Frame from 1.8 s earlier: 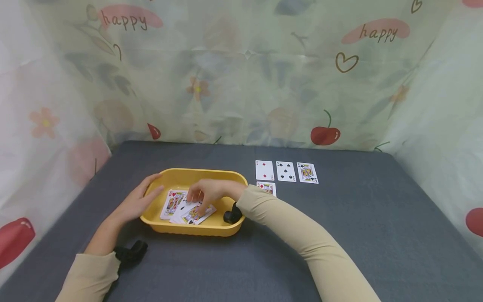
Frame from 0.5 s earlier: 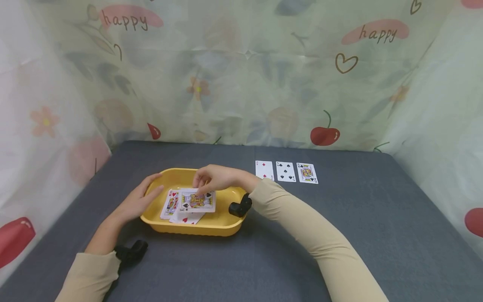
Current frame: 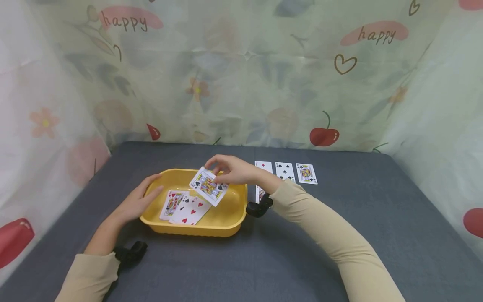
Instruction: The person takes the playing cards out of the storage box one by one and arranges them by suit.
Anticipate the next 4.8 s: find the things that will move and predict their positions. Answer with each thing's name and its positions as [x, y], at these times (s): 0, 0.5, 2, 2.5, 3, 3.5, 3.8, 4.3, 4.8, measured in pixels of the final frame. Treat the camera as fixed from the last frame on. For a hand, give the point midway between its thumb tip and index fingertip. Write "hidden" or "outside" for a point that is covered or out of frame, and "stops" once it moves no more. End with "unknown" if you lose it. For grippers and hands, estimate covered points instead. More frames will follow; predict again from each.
king of spades card: [209, 186] [233, 177] [290, 189] [290, 195] stops
right hand: [211, 175] [236, 169] [292, 182] [293, 187] [296, 185] [266, 178] [240, 175] [203, 183] [187, 201]

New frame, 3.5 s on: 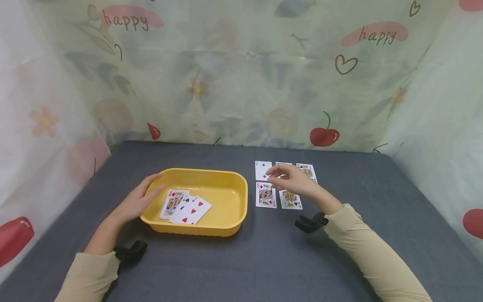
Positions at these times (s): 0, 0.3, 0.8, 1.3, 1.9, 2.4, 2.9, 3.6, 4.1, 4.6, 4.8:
three of hearts card: [194, 211] [194, 211] [194, 211] [194, 211] [194, 211] [192, 211] [195, 209] [199, 191] [217, 182] [247, 174] [260, 170]
right hand: [267, 178] [240, 174] [203, 183] [187, 200] [189, 207] [196, 209] [196, 200] [201, 180] [221, 173] [251, 166] [264, 163]

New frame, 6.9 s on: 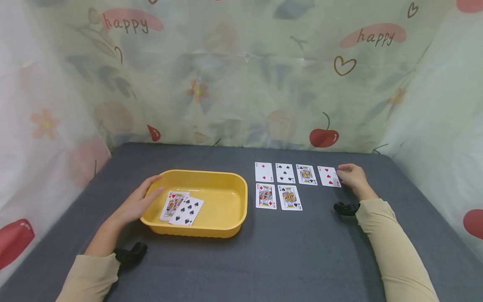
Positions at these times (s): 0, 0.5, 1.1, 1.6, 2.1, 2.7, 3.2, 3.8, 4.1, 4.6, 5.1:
seven of spades card: [186, 211] [186, 211] [186, 211] [186, 211] [186, 211] [186, 211] [185, 210] [190, 212] [185, 205] [191, 183] [218, 174]
right hand: [335, 169] [312, 159] [260, 159] [217, 170] [192, 184] [182, 200] [186, 207] [192, 203] [193, 194] [206, 179] [231, 173]

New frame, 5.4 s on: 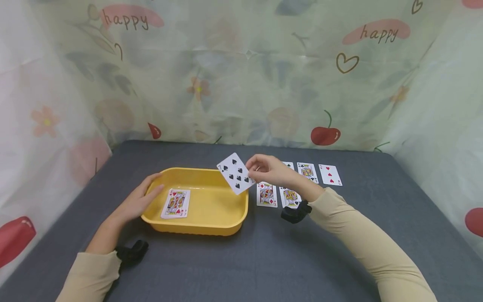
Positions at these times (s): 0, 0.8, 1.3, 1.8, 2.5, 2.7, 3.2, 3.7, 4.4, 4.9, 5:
seven of spades card: [237, 174] [282, 196] [296, 213] [298, 226] stops
right hand: [248, 172] [287, 192] [301, 209] [303, 221] [304, 215] [293, 206] [249, 188] [209, 180] [183, 186] [181, 191] [180, 192]

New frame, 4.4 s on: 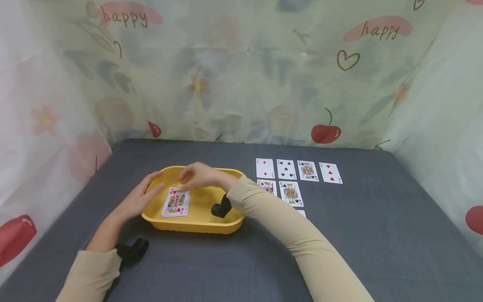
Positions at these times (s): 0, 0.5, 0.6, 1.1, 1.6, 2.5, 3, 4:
king of hearts card: [176, 201] [176, 201] [176, 201] [176, 205] [178, 206] [184, 188] [203, 180] [274, 179]
right hand: [183, 184] [181, 189] [180, 190] [180, 197] [183, 198] [188, 173] [207, 164] [277, 163]

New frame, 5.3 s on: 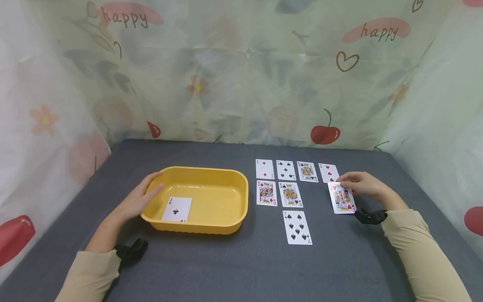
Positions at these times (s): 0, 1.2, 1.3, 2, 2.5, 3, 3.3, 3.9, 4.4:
right hand: [334, 183] [335, 181] [336, 181] [319, 170] [256, 166] [208, 172] [192, 176] [181, 193] [177, 198]

